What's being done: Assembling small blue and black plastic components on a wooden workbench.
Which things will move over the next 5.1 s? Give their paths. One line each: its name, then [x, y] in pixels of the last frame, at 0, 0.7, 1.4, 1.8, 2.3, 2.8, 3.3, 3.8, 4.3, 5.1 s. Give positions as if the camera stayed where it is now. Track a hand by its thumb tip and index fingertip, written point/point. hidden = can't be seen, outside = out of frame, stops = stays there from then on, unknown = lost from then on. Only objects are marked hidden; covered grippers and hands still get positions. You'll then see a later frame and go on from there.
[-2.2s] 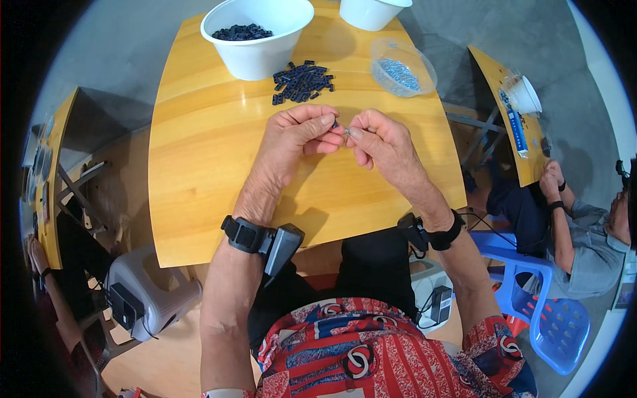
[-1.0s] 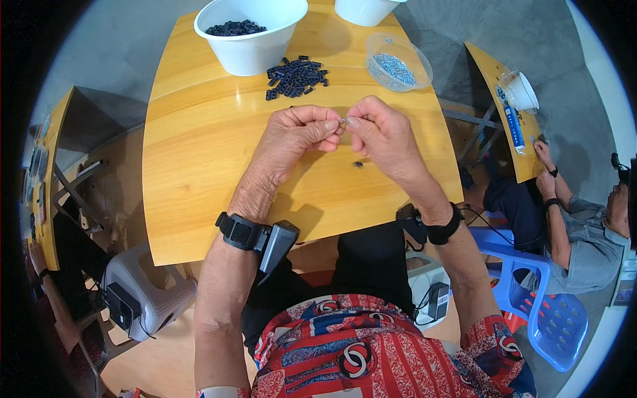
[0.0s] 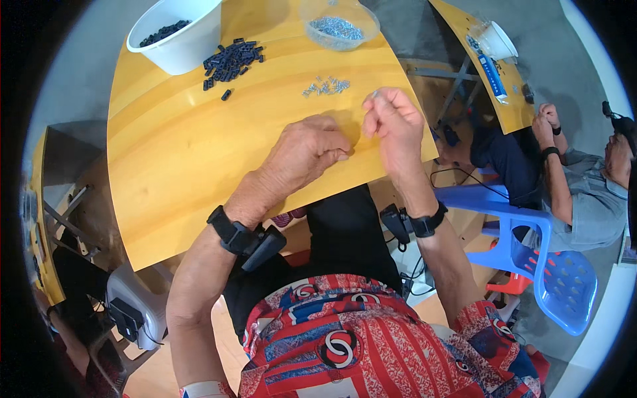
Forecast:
small dark blue plastic clip half: [348, 154] [299, 123] [297, 120] [294, 117] [289, 105] [287, 107] [283, 107] [285, 107] [282, 99] [278, 95]
tiny silver metal spring: [375, 94] [309, 120] [302, 117] [297, 110] [292, 103] hidden hidden hidden hidden hidden
small dark blue plastic clip half: hidden hidden hidden hidden hidden hidden hidden hidden [261, 59] [287, 78]
left hand: [341, 158]/[344, 149] [298, 132]/[296, 118] [300, 132]/[299, 120] [294, 124]/[295, 119] [284, 112]/[289, 108] [285, 113]/[289, 111] [280, 113]/[284, 113] [282, 113]/[287, 114] [278, 104]/[282, 106] [274, 101]/[280, 101]
right hand: [382, 96]/[375, 99] [315, 119]/[317, 119] [318, 118]/[318, 112] [299, 112]/[306, 109] [307, 104]/[302, 98] [301, 115]/[292, 107] [297, 114]/[292, 106] [297, 103]/[296, 101] [264, 63]/[265, 57] [289, 76]/[285, 81]

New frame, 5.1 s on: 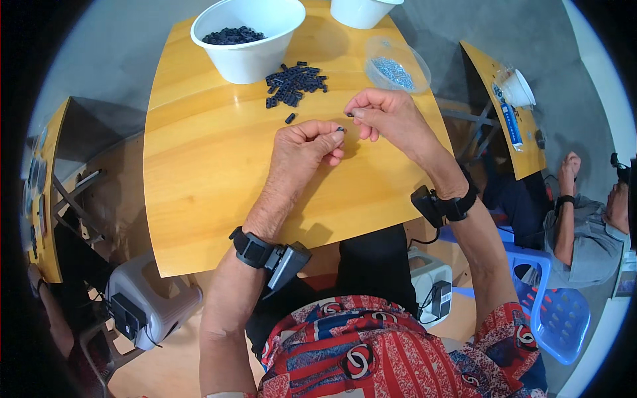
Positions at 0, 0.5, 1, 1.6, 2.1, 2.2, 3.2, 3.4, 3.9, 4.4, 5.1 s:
small dark blue plastic clip half: [350, 114] [352, 129] [350, 134] [347, 137] [343, 140] [346, 139] [342, 135] [340, 135] [341, 128] hidden hidden
left hand: [337, 135]/[341, 135] [340, 139]/[345, 138] [341, 141]/[346, 141] [342, 145]/[346, 145] [339, 145]/[344, 145] [340, 143]/[344, 145] [337, 139]/[342, 140] [336, 138]/[340, 139] [336, 137]/[339, 137] [332, 141]/[337, 138] [323, 146]/[332, 149]
right hand: [353, 114]/[348, 117] [356, 127]/[353, 128] [352, 129]/[351, 128] [349, 132]/[347, 134] [342, 135]/[339, 128] [345, 134]/[339, 127] [346, 128]/[349, 130] [346, 129]/[349, 132] [340, 154]/[354, 132] [339, 147]/[350, 142] [334, 159]/[347, 152]

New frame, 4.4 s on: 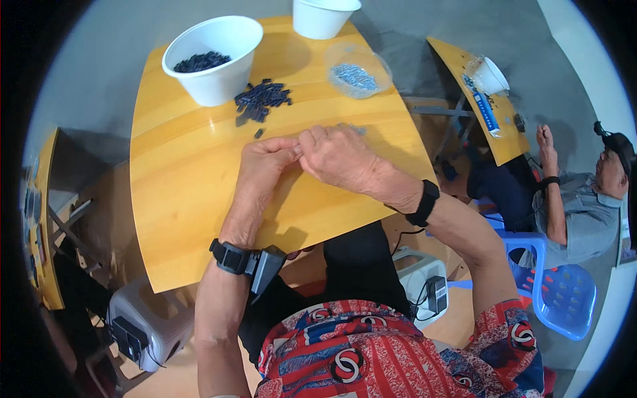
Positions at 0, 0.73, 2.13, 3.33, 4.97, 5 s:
small dark blue plastic clip half: [259, 133] [259, 133] [259, 133] [264, 131] [284, 136] [283, 136]
left hand: [298, 149]/[303, 146] [291, 156]/[300, 157] [225, 135]/[223, 123] [260, 137]/[256, 131] [277, 141]/[277, 134] [277, 140]/[277, 134]
right hand: [306, 154]/[315, 148] [303, 166]/[314, 158] [438, 154]/[434, 147] [335, 122]/[335, 115] [339, 133]/[334, 130] [339, 134]/[334, 130]

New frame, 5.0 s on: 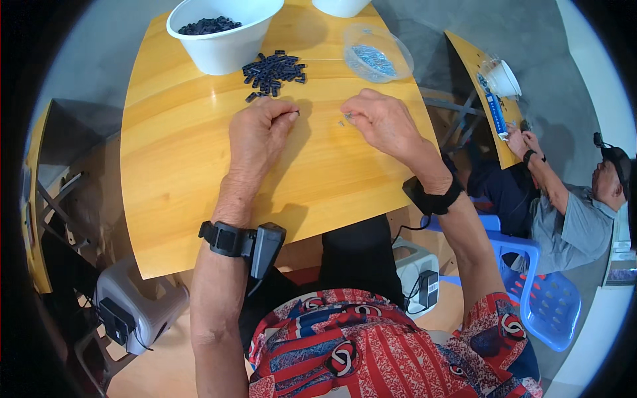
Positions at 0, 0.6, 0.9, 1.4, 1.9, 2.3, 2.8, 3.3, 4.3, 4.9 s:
small dark blue plastic clip half: [297, 113] [314, 117] [322, 119] [324, 123] [326, 126] stops
tiny silver metal spring: [347, 115] [333, 123] [338, 118] [332, 122] [331, 125] [334, 122] [334, 125] stops
left hand: [288, 117]/[289, 111] [306, 121]/[310, 117] [315, 122]/[320, 119] [317, 125]/[324, 123] [318, 130]/[325, 125] [319, 129]/[325, 124] [320, 130]/[327, 127] [320, 132]/[326, 132] [322, 134]/[329, 131] [327, 138]/[328, 130]
right hand: [355, 117]/[350, 113] [338, 123]/[336, 125] [344, 119]/[340, 119] [336, 124]/[328, 117] [336, 125]/[328, 110] [338, 123]/[326, 113] [339, 126]/[326, 116] [338, 128]/[328, 115] stops

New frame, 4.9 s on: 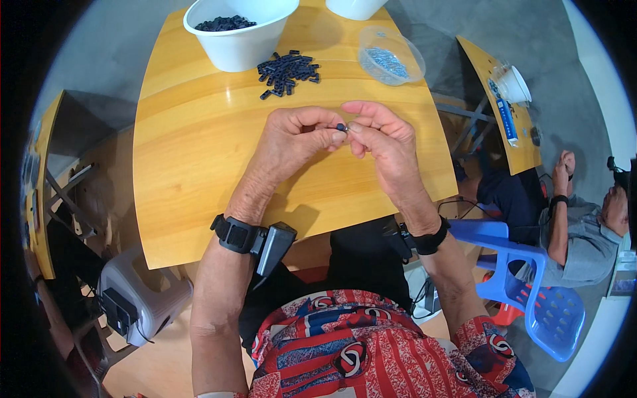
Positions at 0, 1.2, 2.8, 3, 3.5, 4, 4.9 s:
small dark blue plastic clip half: [340, 127] [339, 123] [339, 126] [336, 128] [325, 107] [295, 92] [330, 114]
small dark blue plastic clip half: hidden hidden hidden hidden hidden [313, 81] [336, 112]
left hand: [339, 138]/[340, 130] [323, 121]/[330, 118] [335, 131]/[339, 134] [332, 130]/[337, 133] [321, 117]/[325, 118] [291, 98]/[294, 96] [325, 119]/[331, 117]
right hand: [353, 129]/[344, 112] [349, 127]/[344, 107] [351, 133]/[347, 126] [348, 132]/[343, 126] [351, 111]/[345, 106] [318, 83]/[319, 79] [342, 110]/[337, 111]

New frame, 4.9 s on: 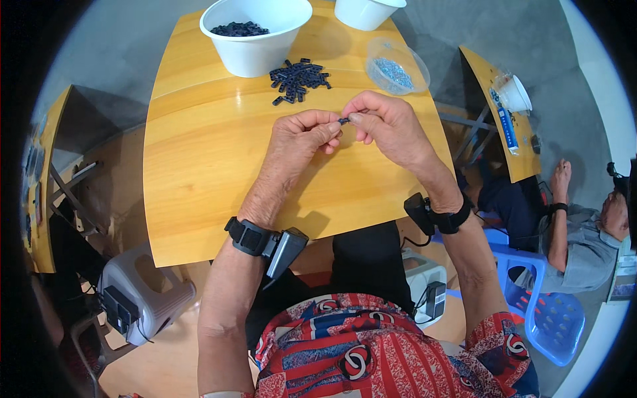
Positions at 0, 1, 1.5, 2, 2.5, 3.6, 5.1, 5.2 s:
small dark blue plastic clip half: [340, 121] [342, 129] [339, 127] [337, 123] [338, 127] [339, 127] hidden [356, 145]
small dark blue plastic clip half: [346, 119] [345, 128] [343, 124] [340, 120] [342, 123] [343, 123] hidden [359, 142]
left hand: [336, 126]/[341, 125] [338, 131]/[342, 133] [334, 127]/[338, 129] [333, 128]/[336, 130] [333, 130]/[337, 129] [335, 132]/[337, 134] [336, 147]/[341, 158] [336, 144]/[340, 154]
right hand: [353, 118]/[348, 119] [350, 126]/[347, 124] [338, 121]/[339, 118] [349, 125]/[346, 122] [352, 126]/[349, 125] [340, 149]/[351, 122] [341, 164]/[360, 161] [360, 156]/[374, 152]

